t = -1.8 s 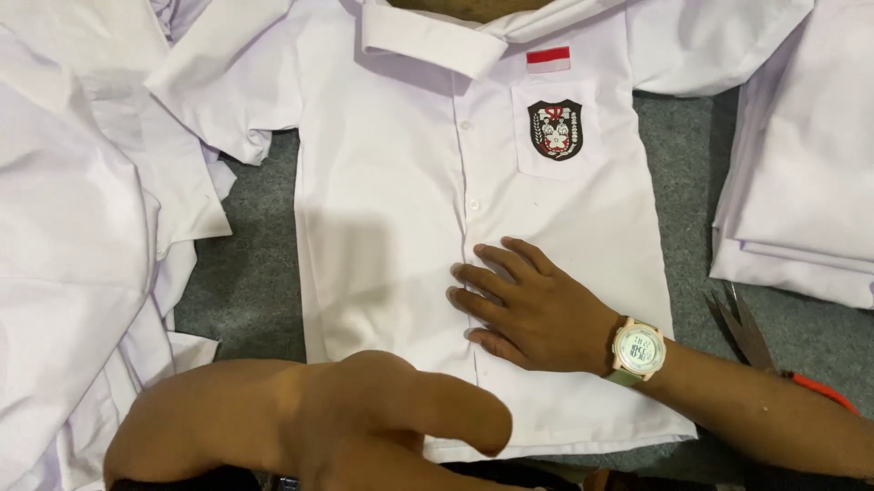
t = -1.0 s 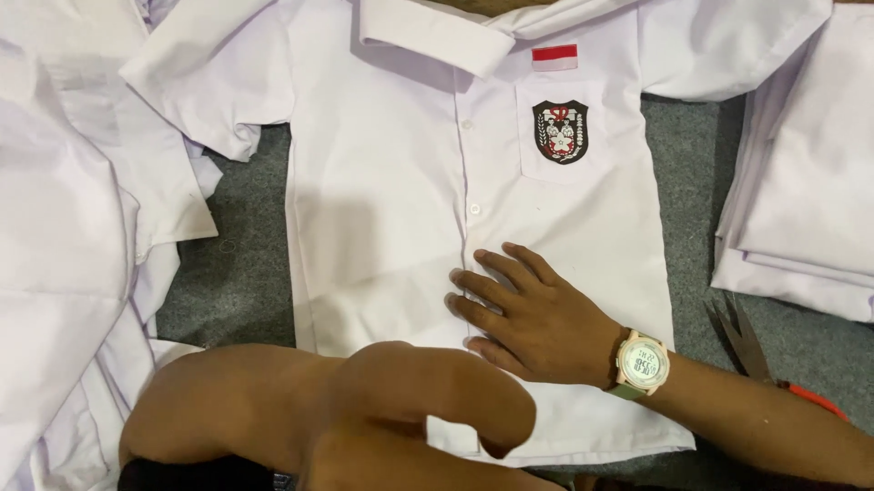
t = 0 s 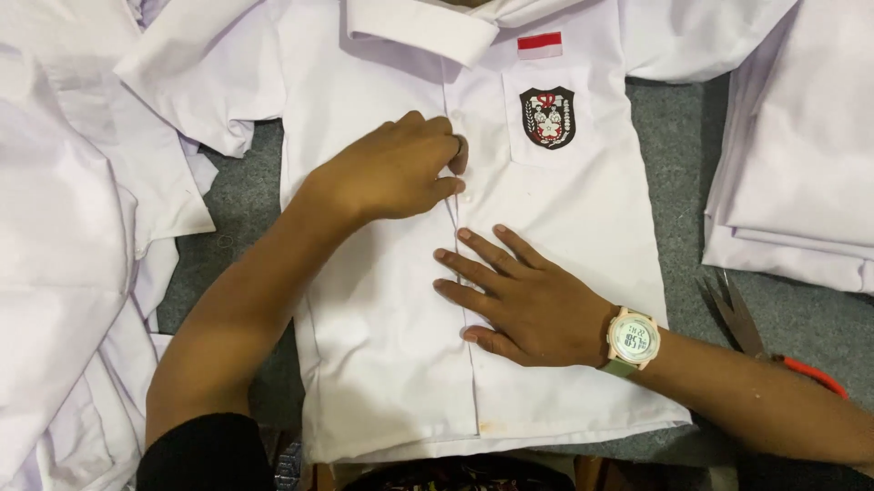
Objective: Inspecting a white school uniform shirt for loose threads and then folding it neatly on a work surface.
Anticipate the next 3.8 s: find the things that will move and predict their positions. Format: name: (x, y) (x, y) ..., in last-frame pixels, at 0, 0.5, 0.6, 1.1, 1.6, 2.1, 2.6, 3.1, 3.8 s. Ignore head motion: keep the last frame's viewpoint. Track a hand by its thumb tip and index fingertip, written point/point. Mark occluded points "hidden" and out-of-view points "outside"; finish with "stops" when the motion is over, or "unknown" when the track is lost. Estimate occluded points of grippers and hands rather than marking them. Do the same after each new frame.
white school uniform shirt with chest badge: (467, 198) (467, 198) (467, 198) (467, 198) (467, 198) (467, 198) (467, 198) (467, 198) (452, 211)
left hand: (457, 178)/(451, 169) (423, 105)/(386, 67) (408, 94)/(374, 61) (574, 396)/(593, 312) (584, 359)/(613, 279) (624, 458)/(663, 384) outside/(697, 463) outside (297, 453)/(314, 447)
right hand: (461, 334)/(439, 281) (529, 206)/(556, 139) (557, 177)/(595, 121) (574, 162)/(600, 117) (627, 164)/(599, 115) (628, 138)/(605, 111) (611, 144)/(608, 106) (611, 148)/(605, 105) (453, 467)/(396, 388)

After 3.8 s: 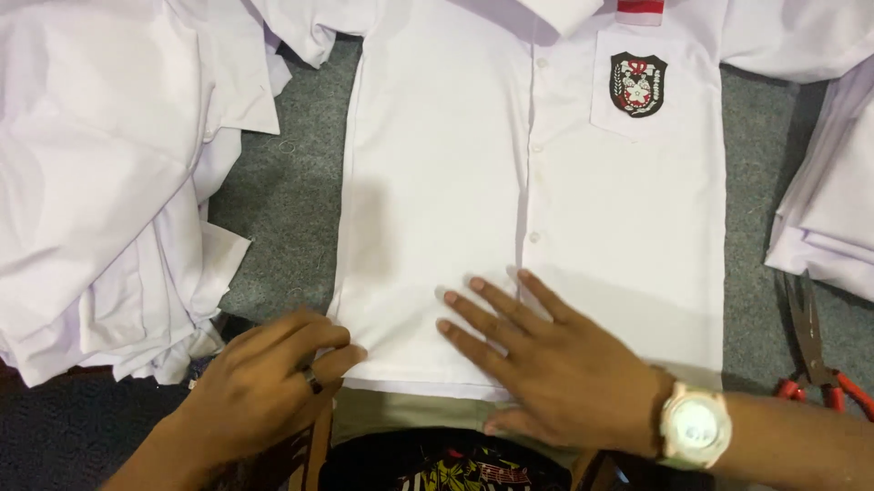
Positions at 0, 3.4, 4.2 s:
left hand: (332, 361)/(351, 357) (343, 43)/(350, 5) (436, 8)/(459, 5)
right hand: (479, 409)/(443, 317) outside outside

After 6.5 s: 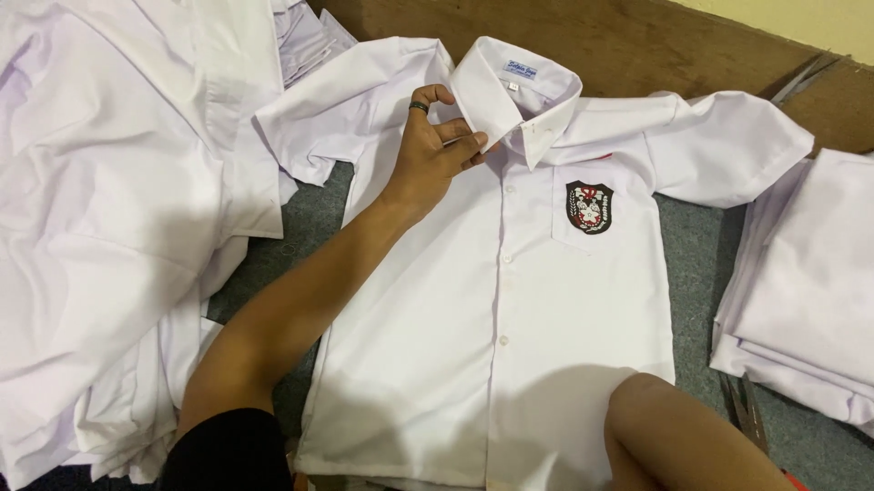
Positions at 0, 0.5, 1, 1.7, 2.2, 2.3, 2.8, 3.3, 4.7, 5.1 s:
left hand: (482, 135)/(451, 106) (483, 143)/(455, 113) (489, 143)/(477, 109) (481, 142)/(473, 102) (477, 143)/(468, 105) (477, 144)/(467, 105) (465, 138)/(455, 127) (480, 148)/(456, 125) (459, 128)/(433, 74) (459, 115)/(441, 83)

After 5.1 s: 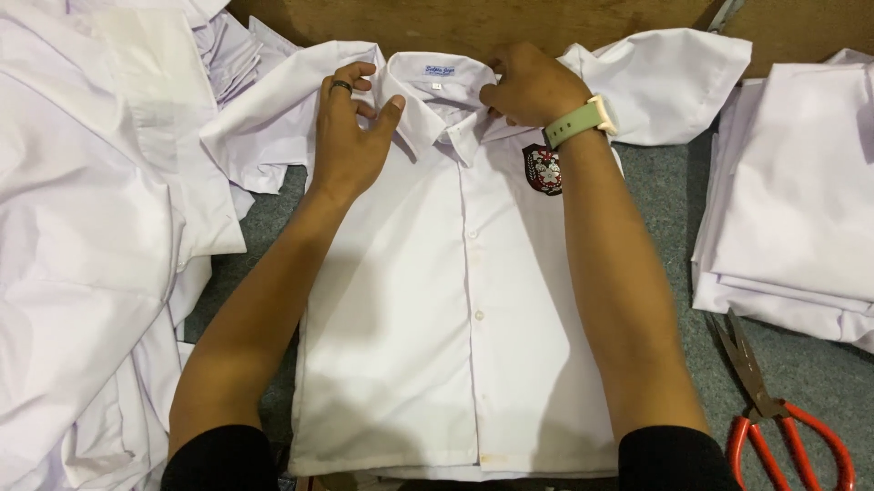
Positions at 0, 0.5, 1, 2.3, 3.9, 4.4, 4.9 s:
left hand: (397, 99)/(373, 70) (400, 92)/(394, 94) (415, 100)/(416, 83) (363, 114)/(394, 73) unknown
right hand: (493, 93)/(484, 87) (481, 89)/(483, 75) (450, 100)/(446, 83) (540, 80)/(537, 84) (539, 68)/(555, 18) unknown

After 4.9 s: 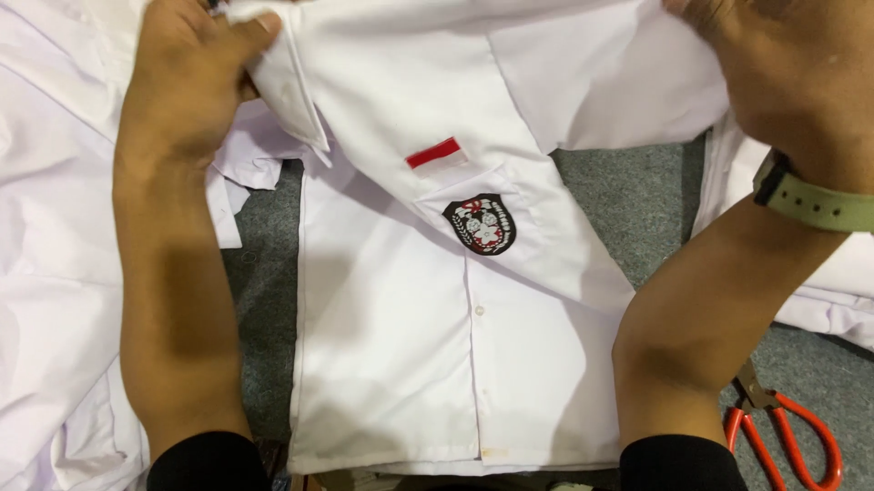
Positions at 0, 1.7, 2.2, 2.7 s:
white school uniform shirt with chest badge: (471, 229) (415, 307) (445, 274) (464, 254)
left hand: (276, 21)/(270, 9) (258, 378)/(292, 334) unknown

